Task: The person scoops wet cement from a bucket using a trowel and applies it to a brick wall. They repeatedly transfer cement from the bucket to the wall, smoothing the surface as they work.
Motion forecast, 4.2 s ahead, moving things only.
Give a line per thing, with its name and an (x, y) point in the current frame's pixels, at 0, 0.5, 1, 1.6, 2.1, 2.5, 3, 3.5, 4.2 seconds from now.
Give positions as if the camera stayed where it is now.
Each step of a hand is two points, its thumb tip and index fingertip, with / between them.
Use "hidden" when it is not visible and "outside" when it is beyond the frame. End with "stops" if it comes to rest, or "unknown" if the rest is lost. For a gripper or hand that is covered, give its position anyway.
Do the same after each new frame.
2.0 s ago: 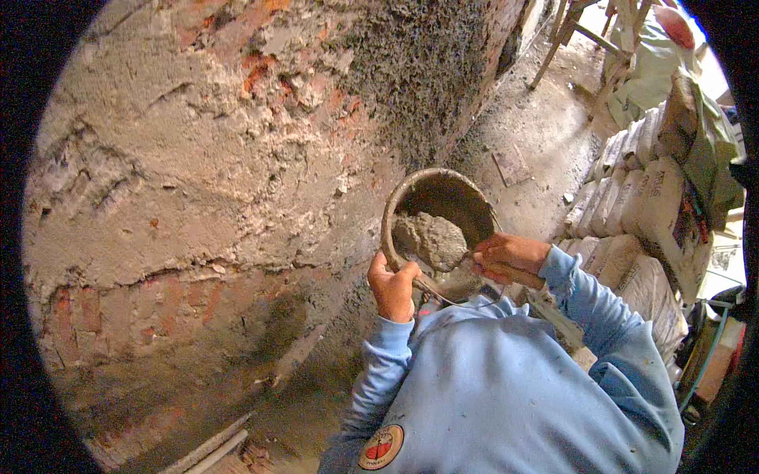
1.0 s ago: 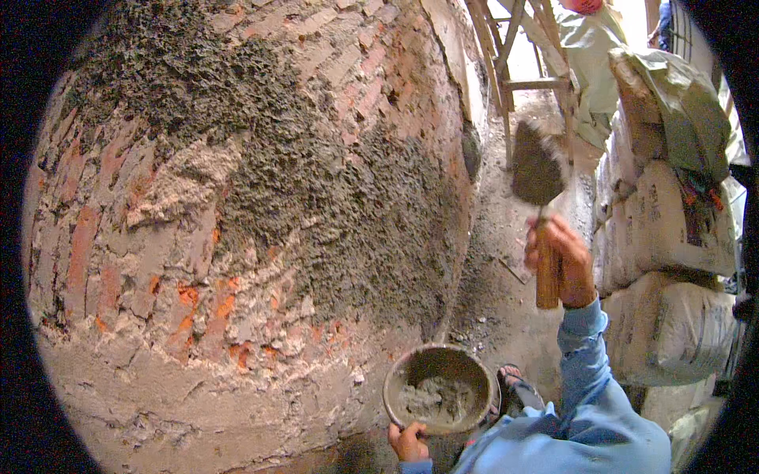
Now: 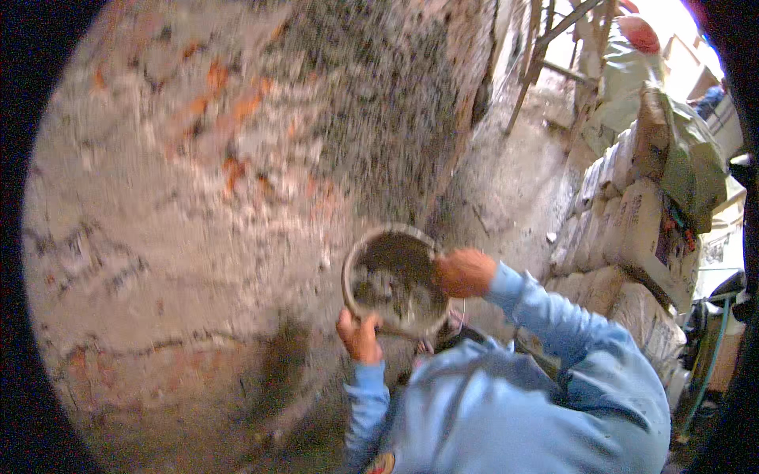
round cement-stained bucket: (397, 281) (407, 295) (408, 295) (412, 281) (394, 306) (385, 319) (372, 327) (385, 329) (389, 318)
metal trowel with wooden handle: (429, 258) (443, 285) (434, 314) (466, 252) (572, 64) (392, 136) (394, 313) (412, 353) (423, 328)
left hand: (373, 315)/(364, 306) (389, 320)/(380, 312) (387, 325)/(380, 315) (387, 316)/(375, 303) (376, 343)/(363, 332) (360, 352)/(349, 339) (353, 351)/(344, 346) (366, 352)/(358, 343) (364, 346)/(354, 340)
right hand: (437, 276)/(441, 268) (455, 312)/(456, 305) (444, 316)/(453, 329) (481, 255)/(470, 269) (521, 54)/(525, 53) (371, 174)/(386, 168) (414, 343)/(415, 327) (415, 361)/(422, 367) (432, 334)/(425, 342)

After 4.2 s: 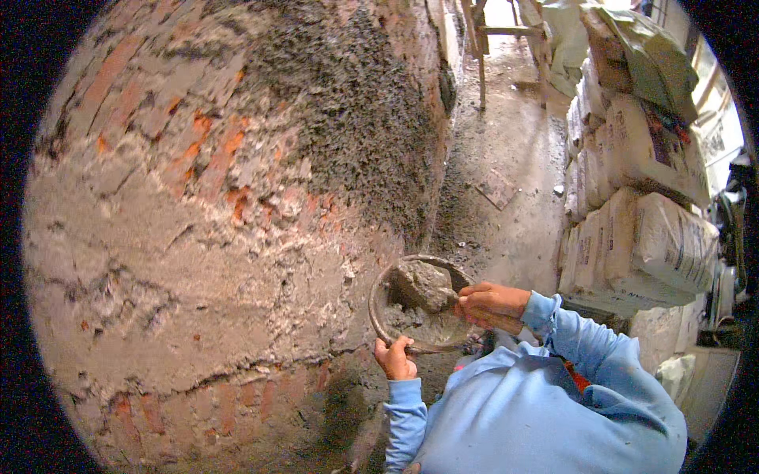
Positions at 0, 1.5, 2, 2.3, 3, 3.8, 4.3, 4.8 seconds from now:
round cement-stained bucket: (421, 303) (446, 272) (475, 242) (478, 235) (467, 217) (480, 213) (479, 210) (484, 232)
metal trowel with wooden handle: (453, 299) (479, 244) (494, 220) (505, 235) hidden hidden (495, 209) (504, 227)
left hand: (406, 338)/(394, 334) (435, 308)/(423, 301) (463, 272)/(454, 270) (465, 272)/(450, 267) (453, 259)/(447, 258) (457, 248)/(444, 243) (460, 243)/(453, 237) (465, 259)/(456, 248)
right hand: (463, 300)/(460, 312) (487, 248)/(491, 243) (511, 243)/(515, 239) (515, 254)/(513, 251) (490, 249)/(489, 247) (508, 250)/(519, 254) (512, 237)/(513, 233) (525, 244)/(525, 242)

